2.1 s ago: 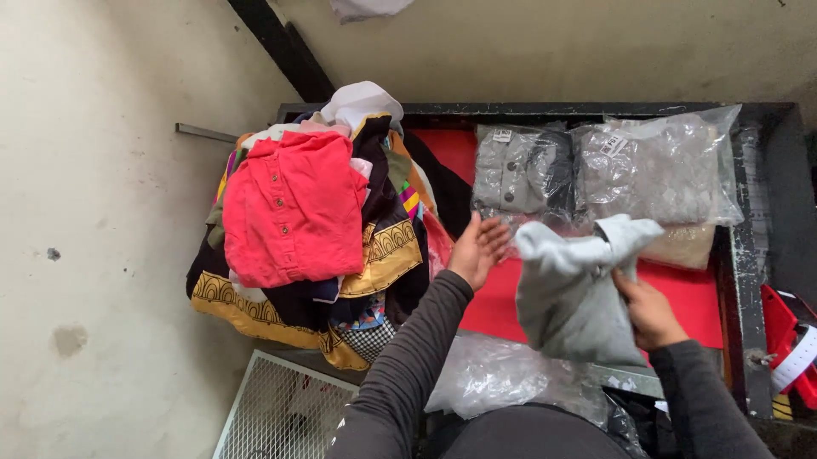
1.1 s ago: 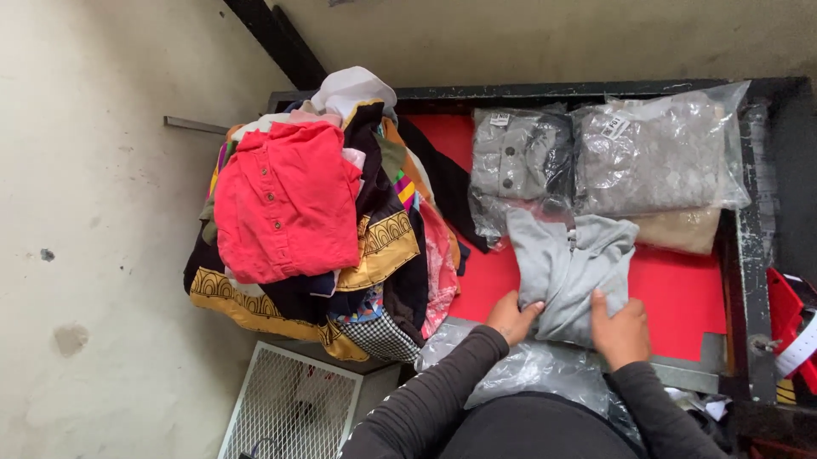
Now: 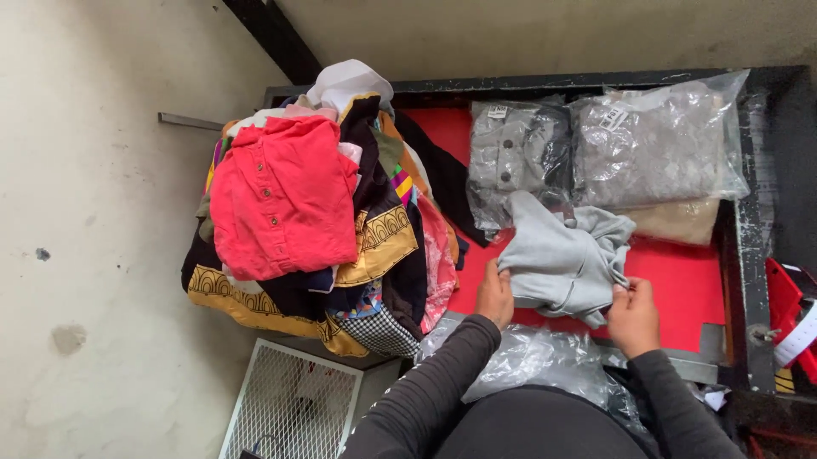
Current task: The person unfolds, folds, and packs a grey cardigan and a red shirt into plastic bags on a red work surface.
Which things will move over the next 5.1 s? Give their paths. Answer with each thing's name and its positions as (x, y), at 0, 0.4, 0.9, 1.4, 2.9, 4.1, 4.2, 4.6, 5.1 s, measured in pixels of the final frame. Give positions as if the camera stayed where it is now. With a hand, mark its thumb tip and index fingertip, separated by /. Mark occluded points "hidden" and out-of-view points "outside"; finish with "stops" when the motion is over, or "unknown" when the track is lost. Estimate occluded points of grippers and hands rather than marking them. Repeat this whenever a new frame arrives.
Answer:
light grey cardigan: (566, 260) (571, 265) (567, 262) (565, 268) (584, 280) (627, 343) stops
clear plastic bag: hidden hidden hidden hidden hidden (515, 350) (525, 340) (543, 290) (548, 290)
left hand: (502, 272)/(502, 261) (525, 319)/(508, 266) (486, 302)/(498, 261) (518, 268)/(508, 261) (513, 328)/(503, 329) (509, 322)/(510, 309) (521, 310)/(521, 283) (532, 382)/(532, 361) (494, 294)/(495, 272)
right hand: (620, 286)/(625, 283) (574, 333)/(596, 332) (626, 318)/(621, 315) (598, 274)/(617, 259) (518, 307)/(524, 272) (533, 346)/(538, 346) (545, 305)/(547, 315) (619, 246)/(625, 230) (611, 244)/(600, 239)

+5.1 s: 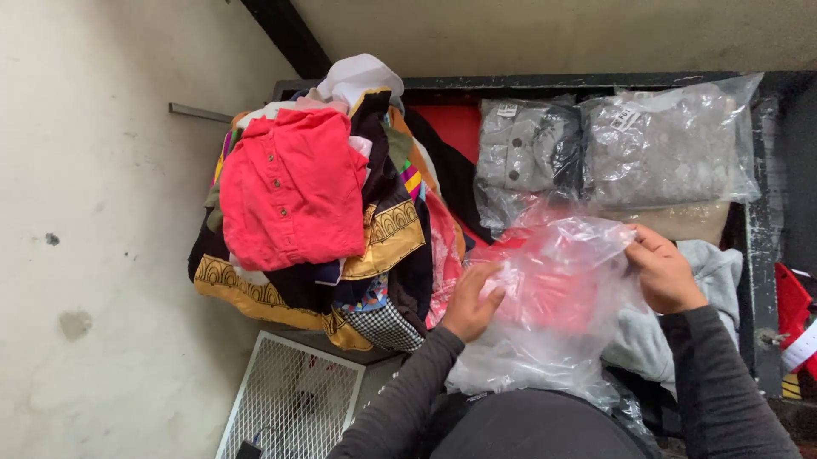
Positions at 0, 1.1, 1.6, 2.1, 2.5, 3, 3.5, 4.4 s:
clear plastic bag: (555, 287) (577, 241) (552, 232) (536, 261) (549, 259) (551, 263) (548, 263) (531, 252)
left hand: (502, 289)/(503, 267) (528, 266)/(496, 219) (475, 181)/(497, 189) (482, 218)/(465, 237) (462, 196)/(467, 196) (445, 200)/(466, 203) (454, 197)/(457, 188) (553, 333)/(551, 280)
right hand: (620, 243)/(609, 238) (643, 207)/(626, 198) (695, 177)/(732, 171) (601, 260)/(598, 252) (615, 258)/(610, 249) (608, 287)/(612, 249) (611, 252)/(611, 254) (621, 244)/(616, 245)

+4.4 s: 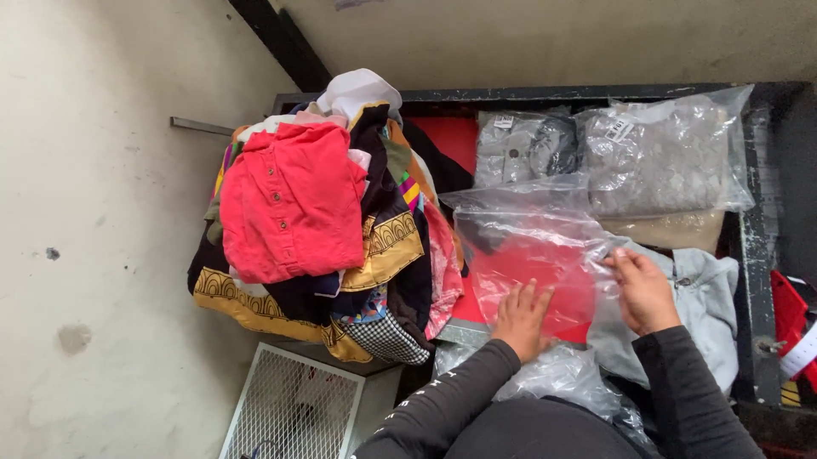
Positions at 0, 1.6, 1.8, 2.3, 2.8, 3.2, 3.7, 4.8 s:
light grey cardigan: (689, 303) (676, 280) (677, 284) (688, 305) (607, 295) (547, 324) (563, 308) (593, 275)
clear plastic bag: (530, 261) (534, 261) (538, 263) (540, 256) (526, 247) (532, 246) (543, 245) (588, 250)
left hand: (554, 342)/(550, 290) (520, 307)/(531, 305) (519, 299)/(534, 276) (506, 299)/(515, 259) (524, 304)/(525, 256) (505, 273)/(508, 253) (527, 287)/(514, 252) (522, 317)/(514, 312)
right hand: (619, 253)/(614, 253) (606, 298)/(667, 255) (624, 299)/(672, 261) (689, 313)/(701, 294) (600, 328)/(628, 282) (561, 356)/(547, 310) (559, 330)/(575, 288) (579, 309)/(596, 304)

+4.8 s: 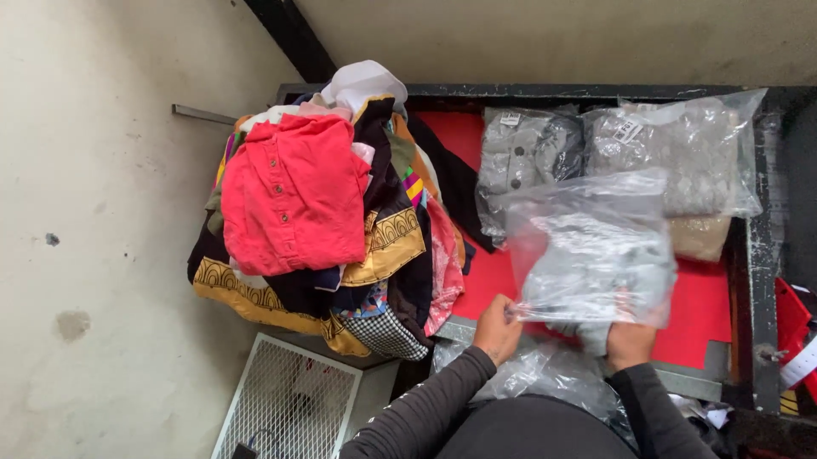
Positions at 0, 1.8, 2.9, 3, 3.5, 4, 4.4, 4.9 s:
light grey cardigan: (597, 280) (556, 279) (562, 271) (565, 269) (566, 277) stops
clear plastic bag: (590, 252) (559, 279) (563, 274) (567, 276) (568, 280) (561, 286) stops
left hand: (521, 318)/(514, 312) (512, 352)/(525, 303) (520, 334)/(498, 354) (534, 332)/(531, 353) (524, 340)/(524, 302) (529, 337)/(533, 311) (516, 336)/(518, 335) (521, 349)/(523, 340)
right hand: (579, 312)/(596, 307) (543, 326)/(546, 283) (541, 323)/(554, 281) (544, 323)/(558, 278) (564, 317)/(573, 298) (579, 331)/(570, 310) (568, 343)/(571, 315) (583, 330)/(586, 318)

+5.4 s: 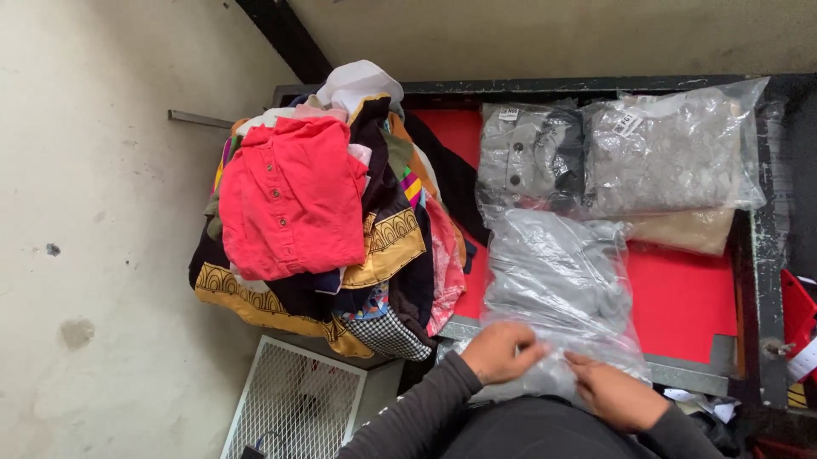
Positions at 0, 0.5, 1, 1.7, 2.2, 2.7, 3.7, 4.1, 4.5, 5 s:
light grey cardigan: (558, 272) (555, 269) (554, 273) (573, 265) (569, 268) (571, 270) (548, 250) (548, 250) (550, 275) (550, 279)
clear plastic bag: (559, 291) (555, 285) (554, 285) (570, 278) (565, 284) (568, 281) (546, 261) (547, 265) (550, 277) (550, 279)
left hand: (547, 352)/(522, 359) (529, 372)/(519, 367) (504, 347)/(513, 322) (548, 388)/(553, 386) (545, 348)/(551, 351) (518, 301)/(516, 286) (446, 295)/(458, 298) (474, 325)/(485, 312) (480, 296)/(486, 292) (470, 274)/(479, 281)
right hand: (579, 387)/(560, 362) (583, 331)/(581, 317) (583, 314)/(593, 308) (522, 312)/(524, 270) (579, 308)/(580, 279) (608, 296)/(619, 275) (650, 322)/(647, 301) (607, 325)/(606, 321) (635, 296)/(620, 296) (648, 289)/(644, 282)

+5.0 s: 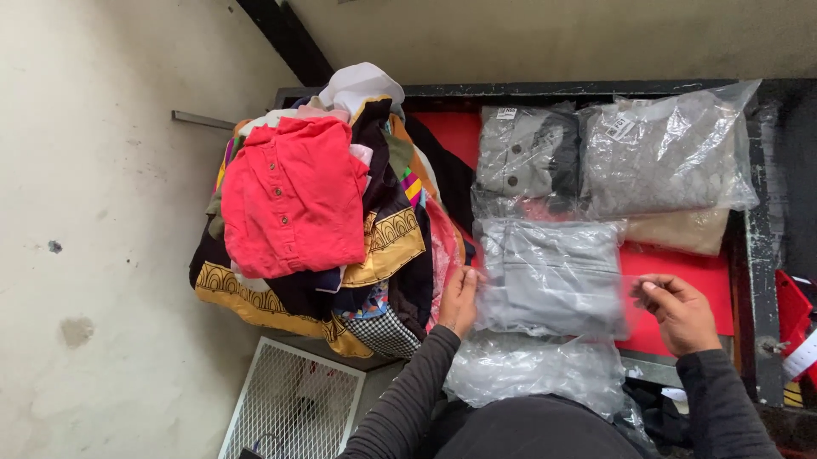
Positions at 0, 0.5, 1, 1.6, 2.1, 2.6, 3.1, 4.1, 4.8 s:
light grey cardigan: (551, 277) (550, 277) (550, 271) (545, 270) (554, 276) (554, 246) (546, 269) (521, 145) (500, 149)
clear plastic bag: (551, 277) (551, 278) (555, 266) (548, 263) (554, 276) (551, 249) (545, 270) (520, 143) (500, 149)
left hand: (471, 271)/(481, 279) (526, 293)/(529, 300) (539, 293)/(525, 251) (533, 290)/(523, 255) (517, 281)/(521, 257) (477, 261)/(500, 273) (525, 293)/(509, 278) (505, 195)/(473, 161) (382, 224)/(353, 203)
right hand: (648, 287)/(644, 281) (633, 266)/(628, 270) (562, 280)/(575, 251) (567, 282)/(569, 255) (582, 278)/(594, 266) (558, 315)/(550, 296) (579, 296)/(615, 275) (555, 201)/(594, 167) (553, 280)/(567, 256)

